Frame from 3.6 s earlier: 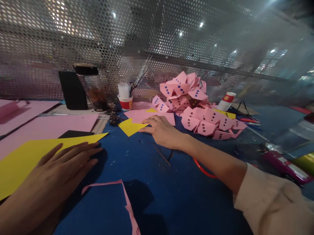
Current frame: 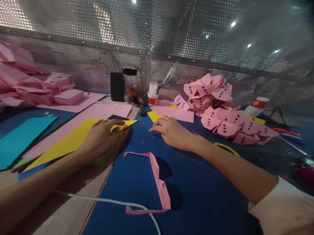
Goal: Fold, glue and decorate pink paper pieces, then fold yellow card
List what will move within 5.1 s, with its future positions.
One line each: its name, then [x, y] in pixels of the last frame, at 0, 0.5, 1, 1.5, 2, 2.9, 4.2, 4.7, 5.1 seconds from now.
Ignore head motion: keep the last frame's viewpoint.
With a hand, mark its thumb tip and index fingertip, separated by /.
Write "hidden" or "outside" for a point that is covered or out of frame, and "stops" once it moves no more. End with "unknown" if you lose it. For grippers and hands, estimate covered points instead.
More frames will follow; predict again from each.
pink folded paper glasses: [158, 180] [158, 180] [161, 178] [172, 172] [178, 183] [176, 180] [177, 178] stops
blue hot glue gun: [265, 166] [265, 166] [265, 166] [265, 166] [265, 166] [265, 166] [265, 166] [277, 178] [291, 174]
left hand: [120, 126]/[125, 125] [123, 124]/[121, 124] [126, 127]/[122, 127] [127, 127]/[125, 128] unknown
right hand: [161, 132]/[151, 133] [174, 147]/[166, 147] [179, 181]/[161, 185] [184, 175]/[179, 174] [187, 174]/[181, 169] [183, 175]/[176, 173] [302, 189]/[290, 179] [291, 190]/[290, 178] [305, 188]/[297, 173]

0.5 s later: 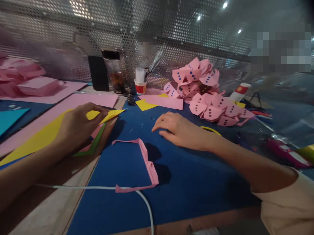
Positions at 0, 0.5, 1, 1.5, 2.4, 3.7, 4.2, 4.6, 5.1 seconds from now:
pink folded paper glasses: [149, 163] [151, 161] [161, 154] [166, 162] [164, 161] stops
blue hot glue gun: [255, 148] [255, 148] [255, 148] [255, 148] [255, 148] [255, 148] [249, 150] [259, 146] [292, 129]
left hand: [107, 113]/[106, 113] [111, 115]/[108, 116] [113, 116]/[111, 117] unknown
right hand: [162, 131]/[154, 132] [165, 160]/[149, 165] [170, 154]/[166, 154] [173, 152]/[168, 149] [170, 155]/[163, 153] [265, 155]/[258, 149] [258, 158]/[258, 150] [268, 155]/[264, 145] [270, 142]/[252, 136]

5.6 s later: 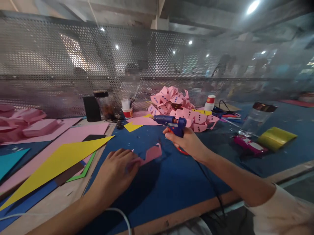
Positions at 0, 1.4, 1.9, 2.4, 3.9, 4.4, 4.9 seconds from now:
pink folded paper glasses: [146, 159] [143, 149] [139, 144] [142, 144] [134, 144] [125, 142] [127, 143]
blue hot glue gun: [172, 123] [157, 136] [160, 136] [159, 136] [165, 129] [152, 146] [151, 149]
left hand: [139, 161]/[139, 164] [145, 151]/[148, 145] [137, 145]/[136, 145] [129, 139]/[122, 132] [131, 144]/[128, 147] [121, 141]/[120, 142] [123, 143]/[122, 144]
right hand: [167, 133]/[165, 134] [152, 148]/[153, 143] [153, 147]/[154, 144] [157, 145]/[156, 143] [157, 140]/[157, 138] [150, 154]/[154, 156] [150, 157]/[156, 156]

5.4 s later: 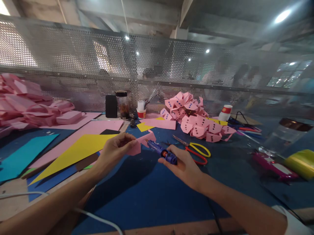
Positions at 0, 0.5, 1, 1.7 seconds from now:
right hand: [161, 161]/[168, 159] [161, 161]/[169, 160] [165, 160]/[171, 160] [167, 161]/[174, 162]

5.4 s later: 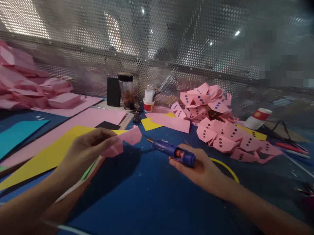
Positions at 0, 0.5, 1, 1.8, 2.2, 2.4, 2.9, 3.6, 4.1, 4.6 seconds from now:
pink folded paper glasses: [122, 140] [129, 151] [130, 153] [128, 152] stops
blue hot glue gun: [173, 152] [164, 170] [162, 172] [164, 170] [163, 170] [163, 168] [164, 169] [162, 172] [164, 169] [163, 169]
left hand: [121, 138]/[117, 140] [127, 148]/[126, 150] [129, 151]/[126, 152] [128, 149]/[125, 152] [128, 150]/[126, 152] [128, 150]/[125, 153] [128, 150]/[126, 152] [128, 149]/[125, 151] stops
right hand: [173, 162]/[174, 162] [177, 181]/[164, 172] [178, 178]/[163, 169] [178, 181]/[164, 170] [177, 180]/[164, 170] [178, 178]/[165, 169] [178, 179]/[164, 169] [177, 181]/[164, 172] [178, 180]/[166, 172] [179, 179]/[167, 172]

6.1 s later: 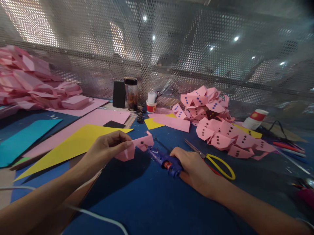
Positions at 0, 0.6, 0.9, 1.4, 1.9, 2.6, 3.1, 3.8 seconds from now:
pink folded paper glasses: [134, 145] [134, 145] [134, 144] [134, 144] [132, 142] [116, 126] [119, 127] [121, 130]
blue hot glue gun: [165, 161] [165, 162] [165, 162] [167, 158] [175, 141] [172, 135] stops
left hand: [133, 142]/[131, 145] [134, 141]/[132, 144] [133, 141]/[130, 145] [133, 140]/[130, 144] [132, 138]/[129, 142] [113, 126]/[111, 127] unknown
right hand: [182, 170]/[172, 164] [180, 169]/[172, 164] [179, 168]/[172, 164] [177, 168]/[172, 163] [168, 154]/[171, 159] [168, 143]/[171, 145] stops

